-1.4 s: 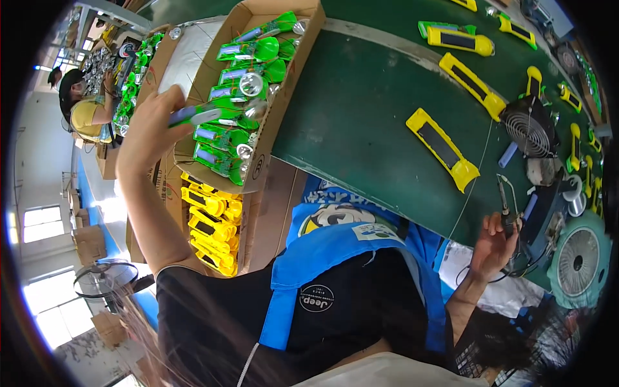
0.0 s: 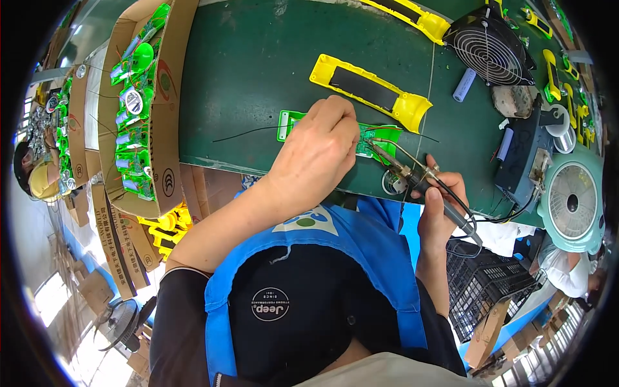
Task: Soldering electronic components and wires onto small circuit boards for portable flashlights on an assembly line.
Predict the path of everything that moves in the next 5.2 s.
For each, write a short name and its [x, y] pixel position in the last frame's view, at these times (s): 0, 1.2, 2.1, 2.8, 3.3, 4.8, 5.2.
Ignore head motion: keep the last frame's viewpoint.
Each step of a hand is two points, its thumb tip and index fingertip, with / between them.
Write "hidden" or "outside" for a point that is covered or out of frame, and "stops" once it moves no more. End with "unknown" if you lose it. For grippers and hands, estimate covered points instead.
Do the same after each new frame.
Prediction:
soldering iron: [426, 184] [470, 173] [460, 159] [422, 137] [427, 143] [449, 148] [431, 121]
green flashlight body with circuit board: [356, 136] [331, 131] [320, 142] [320, 142] [320, 142] [320, 142] [345, 152]
yellow flashlight shell with solar panel: [369, 91] [369, 91] [369, 91] [374, 114] [380, 120] [387, 122] [371, 115]
left hand: [346, 144]/[350, 138] [367, 144]/[366, 134] [343, 133]/[351, 112] [316, 103]/[314, 105] [345, 101]/[340, 99] [342, 113]/[347, 109] [374, 145]/[378, 141]
right hand: [430, 185]/[434, 180] [470, 184]/[481, 168] [460, 170]/[474, 152] [411, 139]/[427, 126] [429, 134]/[427, 130] [455, 151]/[457, 140] [438, 126]/[440, 114]

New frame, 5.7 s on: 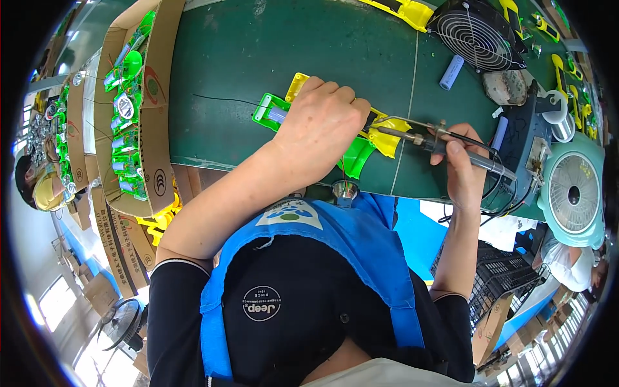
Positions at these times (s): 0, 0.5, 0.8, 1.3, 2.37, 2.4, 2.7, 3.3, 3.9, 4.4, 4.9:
soldering iron: [443, 148] [435, 149] [450, 153] [416, 135] [424, 162] [424, 162] [414, 163] [416, 167] [454, 166] [434, 50] [437, 112]
green flashlight body with circuit board: [314, 134] [314, 133] [313, 134] [315, 132] [319, 146] [320, 146] [321, 151] [321, 151] [328, 144] [316, 162] [255, 88]
yellow flashlight shell with solar panel: [353, 116] [348, 115] [348, 114] [349, 114] [352, 106] [352, 106] [352, 106] [352, 106] [352, 106] [335, 139] [252, 69]
yellow flashlight shell with solar panel: [395, 7] [395, 7] [395, 7] [395, 7] [395, 7] [395, 7] [395, 7] [395, 7] [395, 7] outside [384, 84]
left hand: [350, 120]/[349, 118] [348, 121]/[350, 118] [347, 124]/[354, 117] [351, 122]/[354, 117] [310, 141]/[314, 141] [311, 142]/[313, 142] [316, 142]/[315, 143] [317, 142]/[316, 141] [319, 127]/[329, 111] [297, 162]/[306, 131] [243, 107]/[219, 83]
right hand: [454, 140]/[446, 134] [436, 142]/[437, 134] [455, 152]/[453, 142] [407, 144]/[423, 127] [437, 161]/[429, 148] [436, 158]/[427, 148] [417, 156]/[415, 150] [419, 161]/[416, 152] [469, 168]/[457, 151] [421, 34]/[435, 19] [425, 109]/[443, 94]

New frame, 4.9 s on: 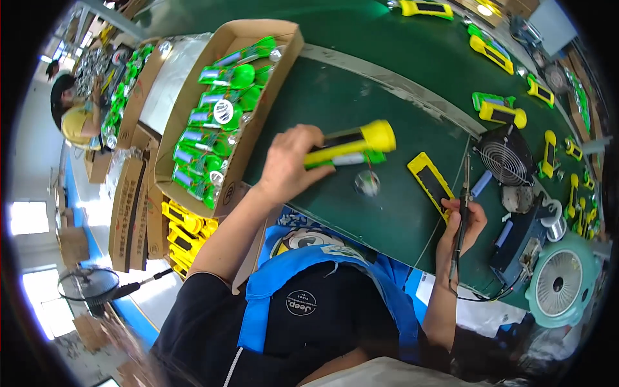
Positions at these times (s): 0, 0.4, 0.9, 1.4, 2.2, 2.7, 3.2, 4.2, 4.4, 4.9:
soldering iron: [463, 213] [462, 214] [478, 210] [483, 207] [465, 216] [485, 192] [472, 191] [470, 195] [470, 198] [472, 203]
green flashlight body with circuit board: [346, 159] [420, 41] [417, 82] stops
yellow flashlight shell with solar panel: [348, 142] [417, 27] [438, 73] stops
yellow flashlight shell with solar panel: [433, 185] [434, 189] [440, 193] [442, 189] [434, 189] [443, 177] [439, 172] [434, 179] [439, 182] [434, 179]
cardboard tray of yellow shells: [189, 237] [189, 237] [189, 237] [203, 213] [212, 242] [217, 249] [201, 254] [130, 190] [136, 124] [178, 84]
left hand: [327, 167]/[320, 142] [400, 54]/[393, 32] [173, 233]/[166, 235] [218, 230]/[227, 228] [229, 268]/[227, 256] [238, 287]/[234, 276] [229, 301]/[219, 288] [144, 237]/[138, 216] [141, 166]/[139, 147] [184, 97]/[186, 92]
right hand: [456, 210]/[471, 200] [454, 216]/[466, 205] [471, 212]/[481, 200] [475, 199]/[484, 187] [461, 203]/[469, 192] [477, 187]/[484, 176] [468, 181]/[472, 171] [464, 191]/[470, 181] [464, 193]/[469, 184] [466, 197]/[472, 189]

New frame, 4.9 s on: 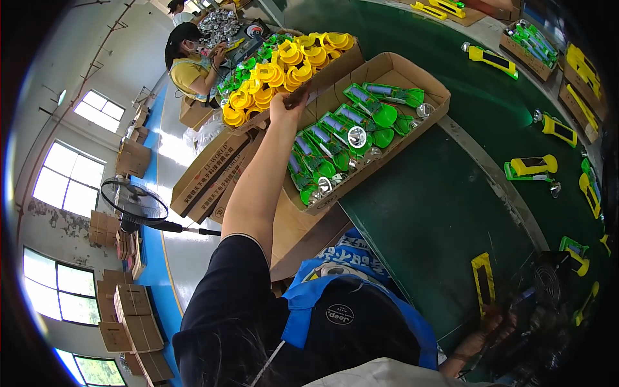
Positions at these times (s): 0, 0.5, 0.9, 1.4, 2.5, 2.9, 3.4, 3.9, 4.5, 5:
soldering iron: [503, 324] [503, 325] [491, 312] [495, 319] [493, 310] [514, 265] [513, 335] [492, 338] [481, 297] [498, 339]
yellow flashlight shell with solar panel: [484, 284] [484, 287] [474, 275] [475, 274] [475, 274] [490, 233] [515, 228] stops
cardboard tray of yellow shells: [288, 77] [293, 90] [294, 90] [307, 89] [295, 93] stops
yellow flashlight shell with solar panel: hidden hidden hidden hidden [339, 53] [337, 10] [483, 252] [479, 240] stops
yellow flashlight shell with solar panel: hidden hidden hidden hidden [338, 62] [337, 24] [462, 262] [454, 260] [456, 270] [466, 266]
green flashlight body with circuit board: [370, 105] [370, 105] [370, 105] [370, 105] [370, 105] [370, 105] [370, 105] [370, 105] [376, 110] [408, 215]
left hand: [289, 92]/[293, 88] [288, 94]/[300, 100] [277, 108]/[275, 99] [282, 43]/[283, 38] [322, 61]/[348, 43] [328, 25]/[339, 0] [458, 267]/[491, 250] [450, 284]/[461, 286] [362, 109]/[372, 92] [378, 204]/[414, 201]
right hand: [501, 316]/[511, 309] [503, 318]/[513, 312] [489, 306]/[501, 296] [495, 304]/[507, 298] [498, 297]/[509, 293] [514, 251]/[526, 247] [505, 339]/[520, 330] [485, 346]/[503, 335] [472, 303]/[490, 293] [490, 352]/[506, 339]

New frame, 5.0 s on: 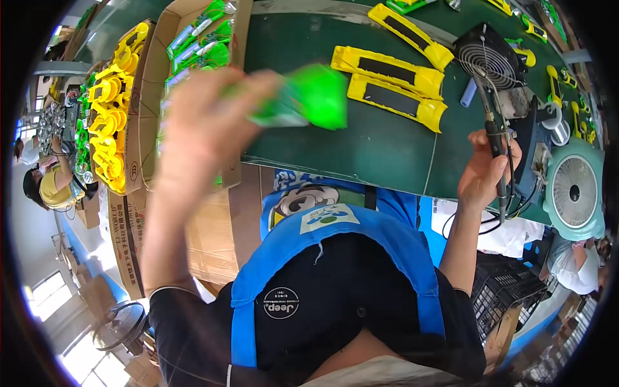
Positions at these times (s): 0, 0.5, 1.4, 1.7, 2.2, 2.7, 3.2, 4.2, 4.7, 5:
soldering iron: [495, 143] [468, 186] [455, 196] [450, 198] [447, 200] [456, 196] [475, 164] [453, 134] [444, 130] [456, 138]
yellow flashlight shell with solar panel: [396, 102] [396, 102] [396, 102] [396, 102] [396, 102] [396, 102] [396, 102] [402, 109] [401, 105] [418, 116]
green flashlight body with circuit board: [285, 99] [391, 142] [390, 150] [390, 150] [390, 148] [390, 150] [390, 150] [360, 140] stops
left hand: [248, 118]/[276, 79] [379, 133]/[385, 116] [390, 157]/[395, 153] [389, 153]/[393, 149] [390, 153]/[392, 149] [390, 152]/[391, 148] [388, 152]/[390, 149] [396, 139]/[402, 136] [378, 114]/[370, 111] [403, 137]/[400, 132]
right hand: [500, 160]/[501, 139] [477, 189]/[473, 177] [461, 194]/[460, 188] [453, 194]/[454, 189] [445, 198]/[452, 193] [461, 196]/[462, 188] [475, 175]/[485, 161] [438, 137]/[452, 121] [428, 121]/[442, 107] [440, 137]/[455, 123]

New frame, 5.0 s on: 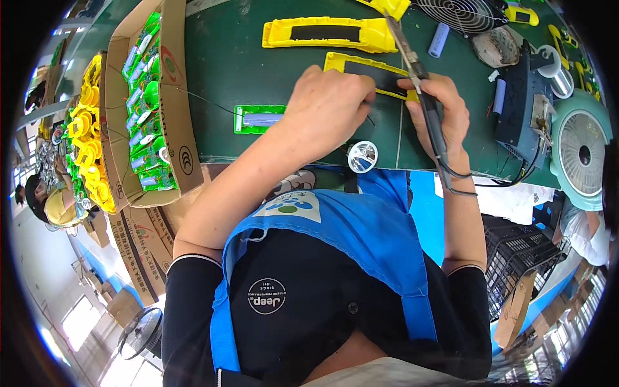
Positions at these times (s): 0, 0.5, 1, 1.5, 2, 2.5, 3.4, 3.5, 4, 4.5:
soldering iron: [426, 97] [418, 105] [452, 117] [437, 117] [429, 117] [446, 121] [449, 118] [455, 120] [431, 96] [462, 121]
yellow flashlight shell with solar panel: [373, 77] [373, 90] [385, 102] [385, 103] [385, 106] [386, 107] [387, 105] [385, 102] [369, 95] [357, 97]
green flashlight body with circuit board: [292, 120] [292, 120] [292, 120] [292, 120] [292, 120] [292, 120] [292, 120] [292, 120] [337, 128] [336, 120]
left hand: [361, 105]/[357, 99] [343, 107]/[354, 101] [338, 91]/[344, 82] [345, 90]/[346, 88] [345, 88]/[344, 86] [343, 89]/[344, 85] [342, 89]/[342, 87] [338, 85]/[335, 83] [368, 124]/[371, 119] [362, 102]/[362, 100]
right hand: [405, 98]/[420, 79] [402, 118]/[413, 97] [460, 122]/[459, 110] [437, 108]/[435, 106] [429, 109]/[429, 107] [446, 114]/[445, 107] [464, 123]/[458, 112] [469, 125]/[462, 112] [443, 106]/[444, 90] [474, 114]/[464, 110]

